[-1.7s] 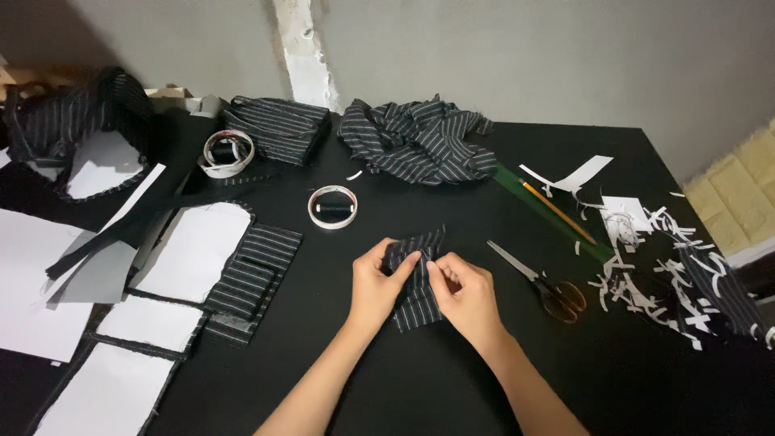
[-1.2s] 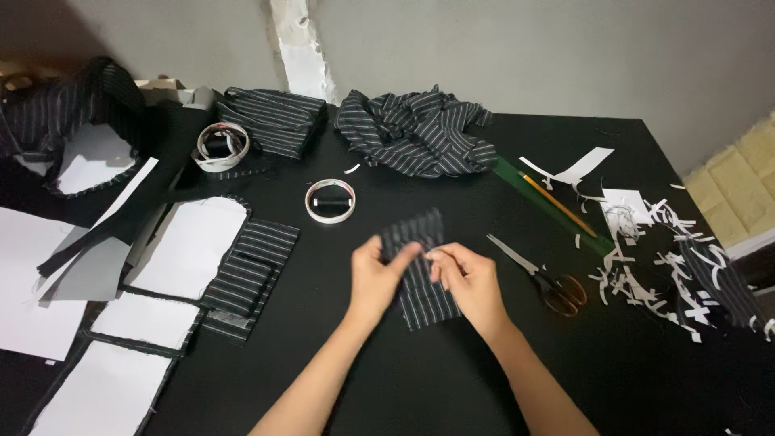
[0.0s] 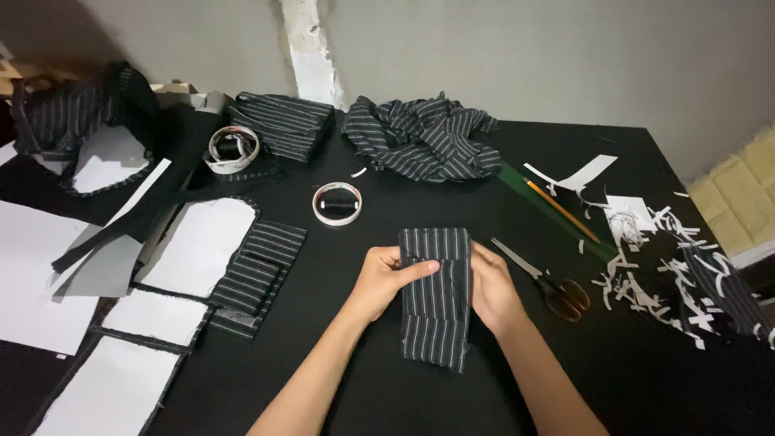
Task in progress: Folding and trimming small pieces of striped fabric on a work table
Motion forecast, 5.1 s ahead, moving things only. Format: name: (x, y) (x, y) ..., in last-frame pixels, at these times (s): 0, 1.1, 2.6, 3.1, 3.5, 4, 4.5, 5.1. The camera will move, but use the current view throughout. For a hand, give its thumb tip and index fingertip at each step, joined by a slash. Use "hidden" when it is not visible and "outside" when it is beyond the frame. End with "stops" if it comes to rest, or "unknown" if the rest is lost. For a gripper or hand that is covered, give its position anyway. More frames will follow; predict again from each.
black pinstriped fabric panel with white backing: (435, 297) (419, 292) (425, 301) (421, 306) (425, 301) (428, 300) (424, 290) (368, 244)
left hand: (440, 264)/(435, 260) (424, 255)/(418, 259) (432, 264)/(427, 270) (434, 267)/(428, 271) (430, 263)/(424, 269) (434, 264)/(431, 264) (427, 258)/(419, 262) (356, 220)/(351, 230)
right hand: (458, 249)/(446, 240) (440, 261)/(435, 259) (455, 256)/(447, 265) (451, 259)/(447, 273) (440, 257)/(437, 265) (447, 259)/(441, 263) (439, 261)/(434, 258) (560, 220)/(552, 217)

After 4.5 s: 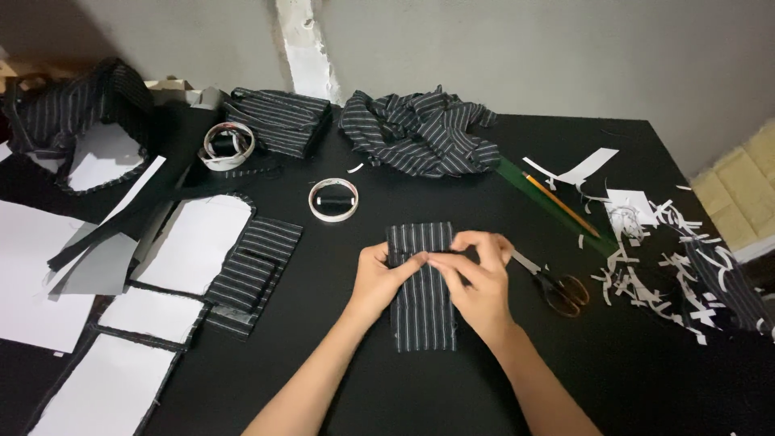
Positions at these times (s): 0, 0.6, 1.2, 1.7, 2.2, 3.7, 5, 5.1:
black pinstriped fabric panel with white backing: (423, 288) (366, 241) (423, 279) (424, 277) (436, 279) (423, 255) (421, 279) (414, 274)
left hand: (425, 256)/(417, 259) (353, 218)/(349, 228) (425, 249)/(419, 258) (424, 251)/(419, 261) (434, 273)/(440, 254) (427, 269)/(437, 255) (414, 251)/(408, 254) (410, 245)/(405, 252)
right hand: (436, 259)/(431, 256) (560, 217)/(552, 213) (434, 259)/(431, 254) (439, 257)/(432, 255) (455, 267)/(452, 267) (448, 259)/(439, 262) (532, 225)/(523, 225) (578, 220)/(566, 221)

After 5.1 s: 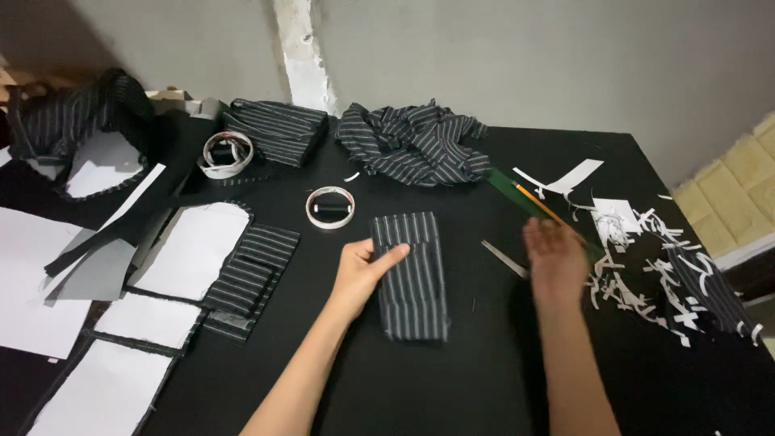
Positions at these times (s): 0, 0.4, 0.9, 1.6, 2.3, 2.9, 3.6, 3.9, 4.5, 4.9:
black pinstriped fabric panel with white backing: (411, 276) (399, 269) (415, 285) (419, 289) (420, 294) (424, 287) (416, 280) (421, 290) (404, 262) (419, 284)
left hand: (406, 248)/(402, 255) (398, 233)/(392, 243) (416, 251)/(410, 259) (418, 254)/(416, 259) (421, 256)/(418, 262) (423, 253)/(421, 256) (413, 251)/(408, 257) (417, 259)/(410, 263) (400, 236)/(393, 244) (412, 246)/(414, 255)
right hand: (567, 224)/(555, 226) (526, 227)/(526, 218) (439, 257)/(434, 262) (438, 255)/(429, 255) (441, 256)/(431, 262) (435, 257)/(436, 261) (448, 244)/(444, 234) (447, 247)/(442, 253) (490, 232)/(490, 218) (436, 253)/(433, 250)

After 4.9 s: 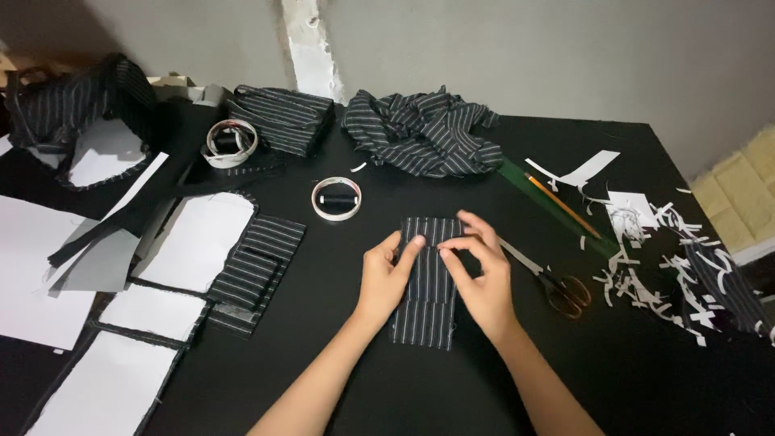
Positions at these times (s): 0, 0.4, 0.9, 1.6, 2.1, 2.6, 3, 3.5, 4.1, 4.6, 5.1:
black pinstriped fabric panel with white backing: (427, 282) (428, 279) (431, 269) (419, 269) (421, 272) (425, 274) (434, 280) (431, 280) (438, 288) (402, 259) (427, 278)
left hand: (421, 242)/(422, 252) (364, 216)/(390, 215) (336, 221)/(323, 211) (420, 245)/(415, 242) (424, 251)/(419, 248) (424, 252)/(419, 255) (437, 264)/(443, 259) (434, 259)/(429, 257) (448, 260)/(441, 252) (392, 225)/(391, 227) (402, 233)/(413, 251)
right hand: (445, 250)/(443, 247) (456, 244)/(453, 240) (464, 240)/(462, 237) (443, 255)/(440, 246) (439, 259)/(434, 254) (443, 257)/(438, 252) (453, 260)/(449, 263) (448, 255)/(448, 268) (454, 248)/(446, 249) (627, 233)/(624, 235) (467, 254)/(463, 244)

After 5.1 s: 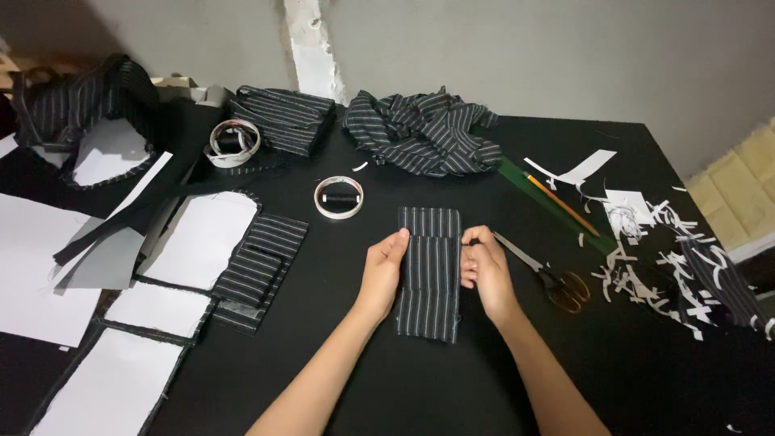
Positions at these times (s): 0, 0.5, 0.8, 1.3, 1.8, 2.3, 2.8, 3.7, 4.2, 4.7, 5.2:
black pinstriped fabric panel with white backing: (430, 274) (430, 272) (430, 270) (436, 280) (405, 284) (406, 289) (422, 296) (433, 298) (435, 290) (442, 284) (419, 263)
left hand: (405, 230)/(416, 247) (411, 235)/(418, 245) (428, 246)/(424, 241) (438, 255)/(435, 244) (405, 263)/(394, 264) (417, 267)/(416, 269) (422, 273)/(431, 263) (438, 261)/(439, 261) (434, 248)/(434, 253) (435, 252)/(434, 250) (416, 232)/(411, 234)
right hand: (469, 251)/(464, 240) (444, 247)/(445, 246) (452, 246)/(447, 248) (471, 240)/(464, 217) (597, 209)/(598, 209) (436, 267)/(430, 270) (448, 260)/(440, 273) (451, 256)/(450, 265) (451, 254)/(447, 259) (451, 250)/(452, 255) (453, 243)/(452, 225)

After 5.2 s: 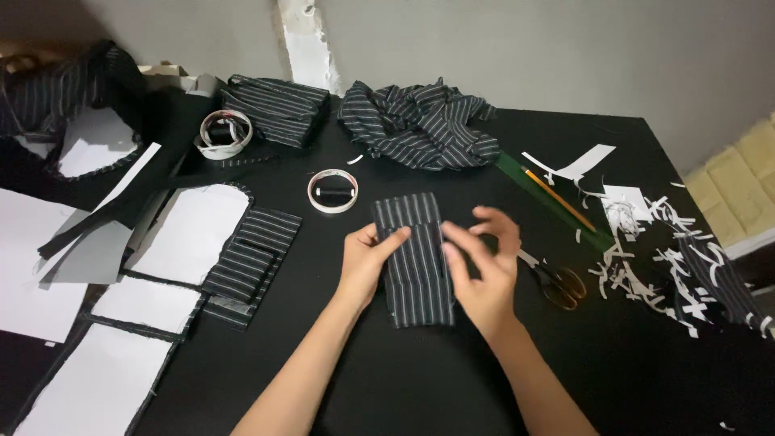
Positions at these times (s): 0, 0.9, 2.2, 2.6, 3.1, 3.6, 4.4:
black pinstriped fabric panel with white backing: (414, 260) (378, 234) (432, 260) (431, 261) (431, 261) (447, 260) (413, 245)
left hand: (411, 228)/(406, 231) (365, 215)/(362, 217) (431, 243)/(425, 228) (429, 241)/(423, 225) (432, 243)/(426, 230) (433, 256)/(446, 248) (401, 231)/(400, 224)
right hand: (448, 241)/(447, 222) (539, 235)/(531, 239) (443, 242)/(441, 238) (443, 245)/(439, 241) (443, 247)/(439, 240) (467, 256)/(462, 275) (446, 252)/(430, 244)

